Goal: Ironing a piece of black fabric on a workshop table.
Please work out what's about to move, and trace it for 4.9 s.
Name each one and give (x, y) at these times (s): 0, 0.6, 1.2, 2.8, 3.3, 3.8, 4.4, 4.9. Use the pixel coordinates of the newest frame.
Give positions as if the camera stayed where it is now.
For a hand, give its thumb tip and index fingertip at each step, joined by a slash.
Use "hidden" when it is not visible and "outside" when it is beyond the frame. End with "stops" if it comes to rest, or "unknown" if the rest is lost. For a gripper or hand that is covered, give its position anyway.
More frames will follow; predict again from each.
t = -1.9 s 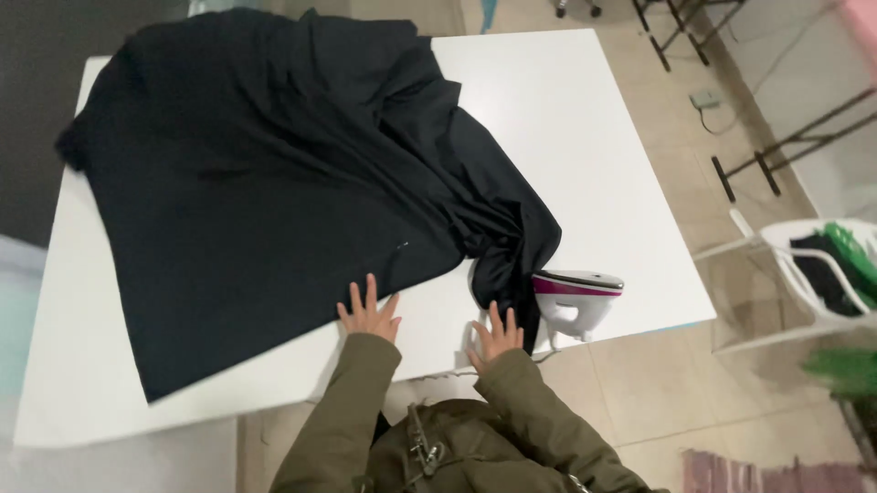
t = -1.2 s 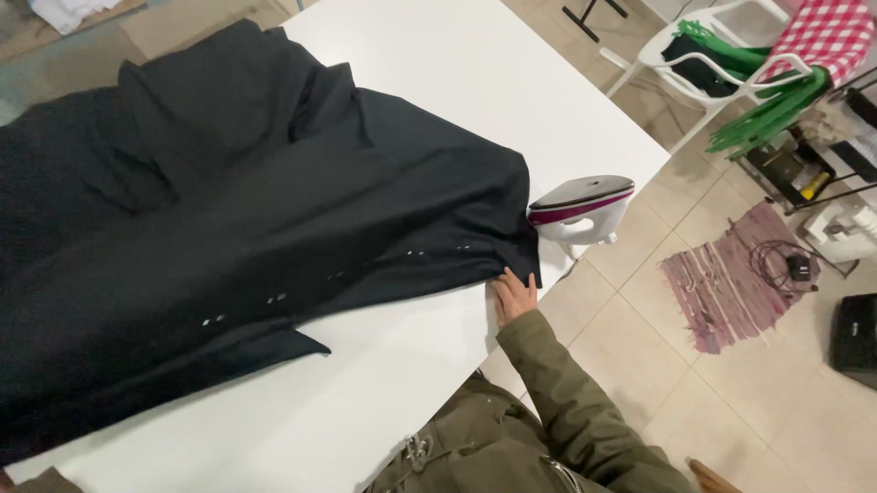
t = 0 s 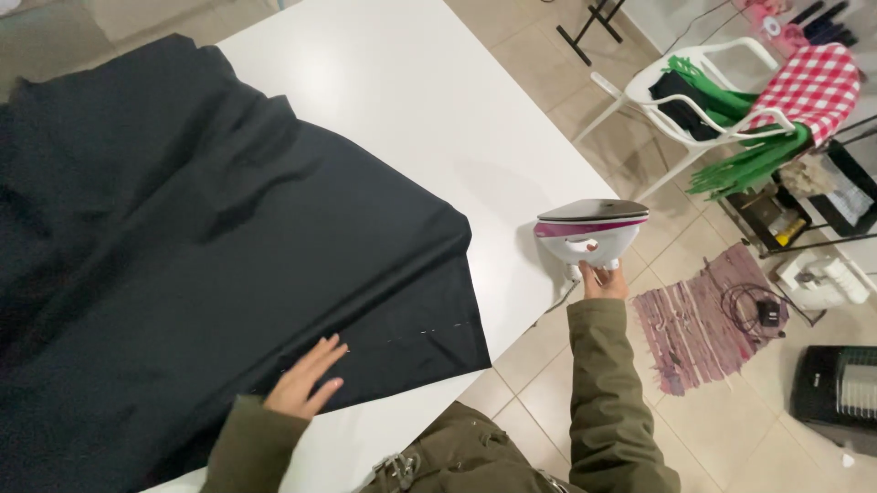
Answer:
black fabric: (192, 260) (320, 236) (189, 281) (190, 255) (178, 252) (200, 273) (191, 284) (227, 291)
white and magenta iron: (591, 233) (532, 203) stops
left hand: (338, 382)/(342, 346) (309, 209)/(314, 180) (334, 413)/(321, 370) unknown
right hand: (580, 265)/(597, 247) (472, 335)/(465, 304) (512, 321)/(493, 310) (606, 227)/(605, 224) (529, 276)/(520, 257) (521, 271)/(524, 268) (523, 306)/(522, 290) (535, 296)/(538, 285)

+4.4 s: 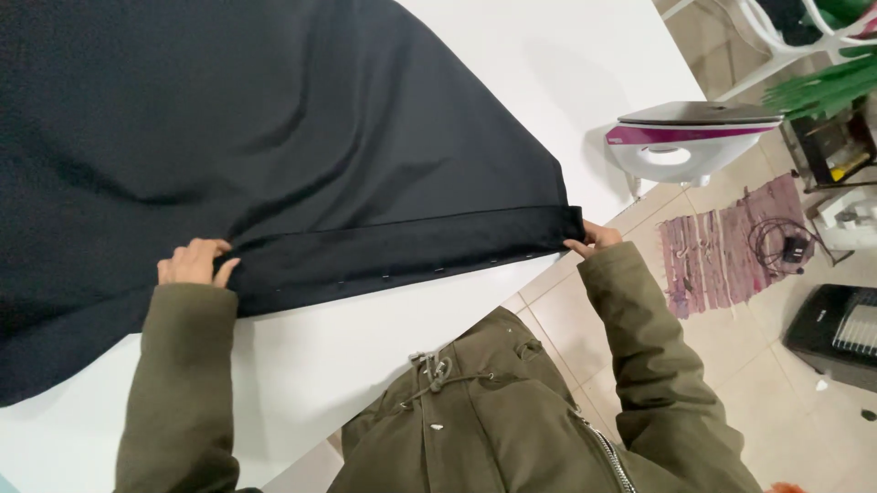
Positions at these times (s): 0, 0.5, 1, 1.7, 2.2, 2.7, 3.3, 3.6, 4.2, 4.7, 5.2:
black fabric: (226, 151) (266, 167) (286, 151) (283, 150) (275, 154) (295, 148) (302, 149) (303, 156) (311, 160) (316, 156) (308, 155)
white and magenta iron: (682, 141) (682, 141) (682, 141) (682, 141) (682, 141) (682, 141) (682, 141) (682, 141) (682, 141) (682, 141) (697, 171)
left hand: (233, 263)/(217, 234) (238, 314)/(229, 305) (350, 300)/(349, 259) (377, 274)/(373, 237) (393, 297)/(392, 261) (501, 270)/(500, 225) (504, 279)/(509, 239) (509, 280)/(515, 239) (516, 281)/(526, 247) (511, 281)/(523, 249) (506, 280)/(511, 242)
right hand: (566, 247)/(568, 231) (582, 239)/(588, 228) (568, 239)/(579, 224) (546, 221)/(561, 200) (535, 217)/(550, 190) (537, 222)/(550, 192) (532, 236)/(549, 203) (531, 238)/(547, 205) (534, 243)/(533, 224) (621, 232)/(647, 226) (636, 212)/(643, 203)

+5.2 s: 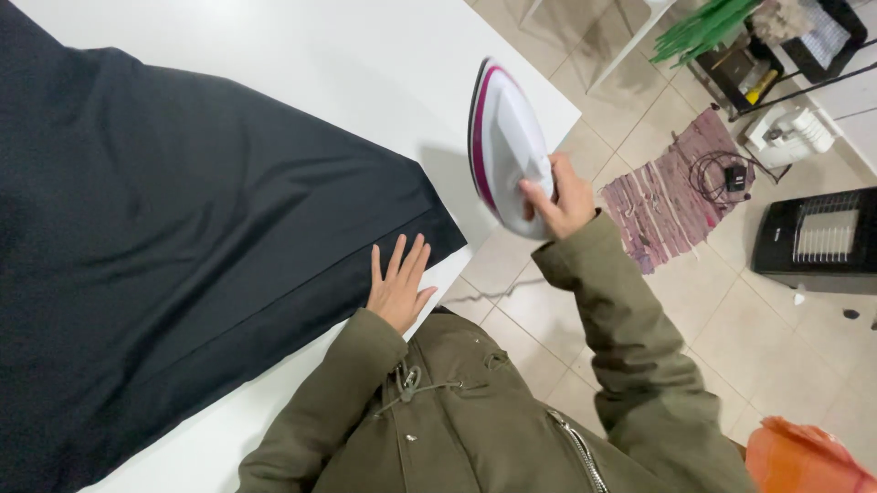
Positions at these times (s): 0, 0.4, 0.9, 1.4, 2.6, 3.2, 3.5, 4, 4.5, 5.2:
black fabric: (171, 240) (171, 243) (168, 240) (167, 241) (169, 242) (170, 242) (165, 249) (158, 245) (160, 245) (157, 253)
white and magenta iron: (510, 148) (450, 242) (441, 244) (438, 237) (450, 213) (463, 211) (425, 238) (429, 241) (431, 234) (437, 223)
left hand: (435, 287)/(426, 247) (391, 282)/(416, 255) (408, 272)/(414, 258) (412, 271)/(417, 257) (410, 272)/(416, 258) (407, 272)/(409, 254) (385, 278)/(398, 251) (386, 288)/(414, 261) stops
right hand: (525, 182)/(533, 169) (454, 245)/(467, 231) (443, 241)/(461, 231) (441, 237)/(461, 229) (458, 206)/(479, 206) (472, 210)/(492, 203) (436, 236)/(457, 227) (439, 232)/(459, 224) (442, 223)/(462, 217) (449, 210)/(471, 206)

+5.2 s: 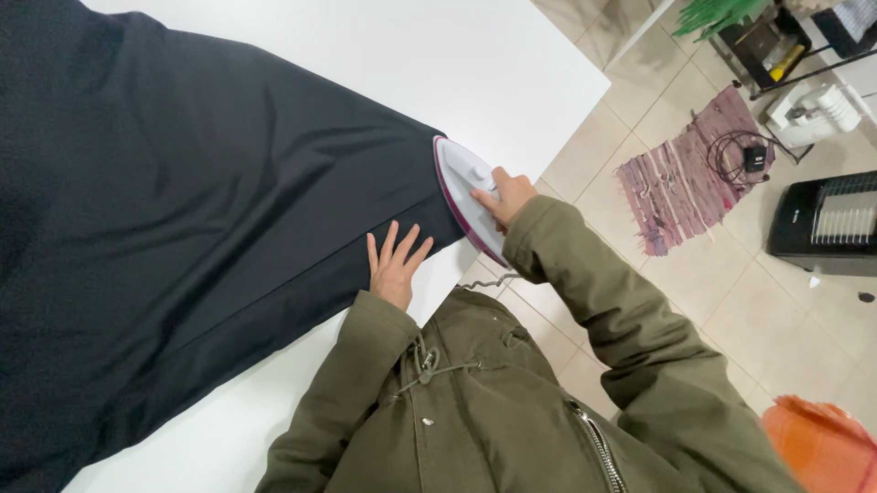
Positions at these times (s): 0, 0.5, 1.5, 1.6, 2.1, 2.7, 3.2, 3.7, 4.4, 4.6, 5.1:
black fabric: (178, 212) (164, 219) (153, 222) (150, 227) (150, 222) (145, 226) (141, 236) stops
white and magenta iron: (473, 194) (454, 212) (434, 219) (433, 218) (429, 216) (445, 187) (408, 240) (406, 237) (416, 228) (417, 229) (430, 213)
left hand: (399, 267)/(429, 241) (368, 294)/(380, 271) (373, 289)/(370, 270) (369, 271)/(358, 253) (370, 273)/(354, 243) (362, 275)/(346, 246) (341, 289)/(331, 260) (331, 297)/(328, 259) stops
right hand: (473, 189)/(494, 186) (467, 238)/(464, 213) (450, 238)/(437, 213) (449, 240)/(440, 213) (445, 234)/(432, 205) (454, 196)/(455, 169) (421, 265)/(410, 240) (420, 262)/(409, 234) (434, 250)/(420, 225) (432, 254)/(419, 230) (443, 227)/(436, 196)

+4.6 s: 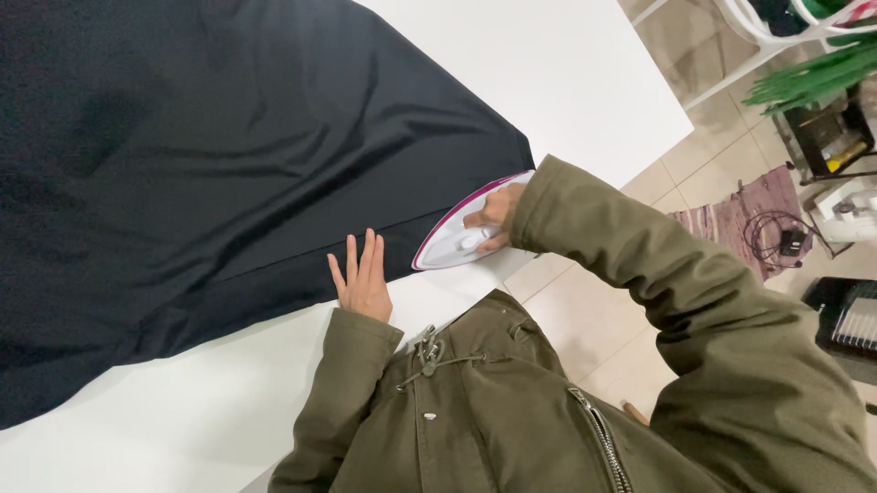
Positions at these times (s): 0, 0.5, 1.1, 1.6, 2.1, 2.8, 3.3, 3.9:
white and magenta iron: (469, 227) (483, 215) (535, 195) (476, 236) (437, 244) (436, 241) (442, 238) (491, 224)
left hand: (369, 276)/(378, 238) (369, 276)/(376, 238) (368, 274)/(374, 236) (397, 264)/(385, 229) (409, 270)/(386, 232) (410, 270)/(393, 232) stops
right hand: (480, 254)/(469, 228) (495, 230)/(492, 200) (543, 202)/(548, 179) (486, 242)/(492, 224) (441, 250)/(453, 231) (442, 247)/(453, 231) (451, 247)/(462, 229) (502, 231)/(514, 214)

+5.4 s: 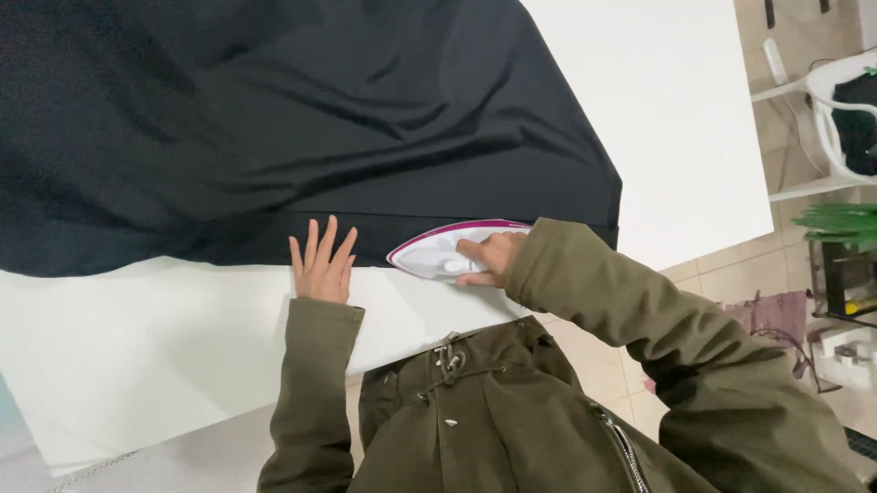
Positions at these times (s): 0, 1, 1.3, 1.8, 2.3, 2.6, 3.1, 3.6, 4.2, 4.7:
white and magenta iron: (455, 252) (461, 250) (461, 249) (475, 238) (488, 239) (518, 225) (448, 246) (442, 240) (440, 239) (436, 235)
left hand: (353, 258)/(354, 233) (381, 256)/(387, 240) (382, 257)/(380, 229) (380, 258)/(377, 230) (378, 256)/(375, 228) (377, 255)/(375, 228) (370, 250)/(368, 224) (367, 253)/(361, 221) (365, 253)/(360, 221) (360, 250)/(357, 219)
right hand: (459, 288)/(462, 256) (464, 279)/(468, 247) (462, 277)/(469, 246) (477, 253)/(487, 227) (494, 262)/(497, 231) (522, 237)/(533, 212) (448, 271)/(455, 244) (443, 261)/(451, 234) (442, 262)/(451, 238) (438, 249)/(454, 232)

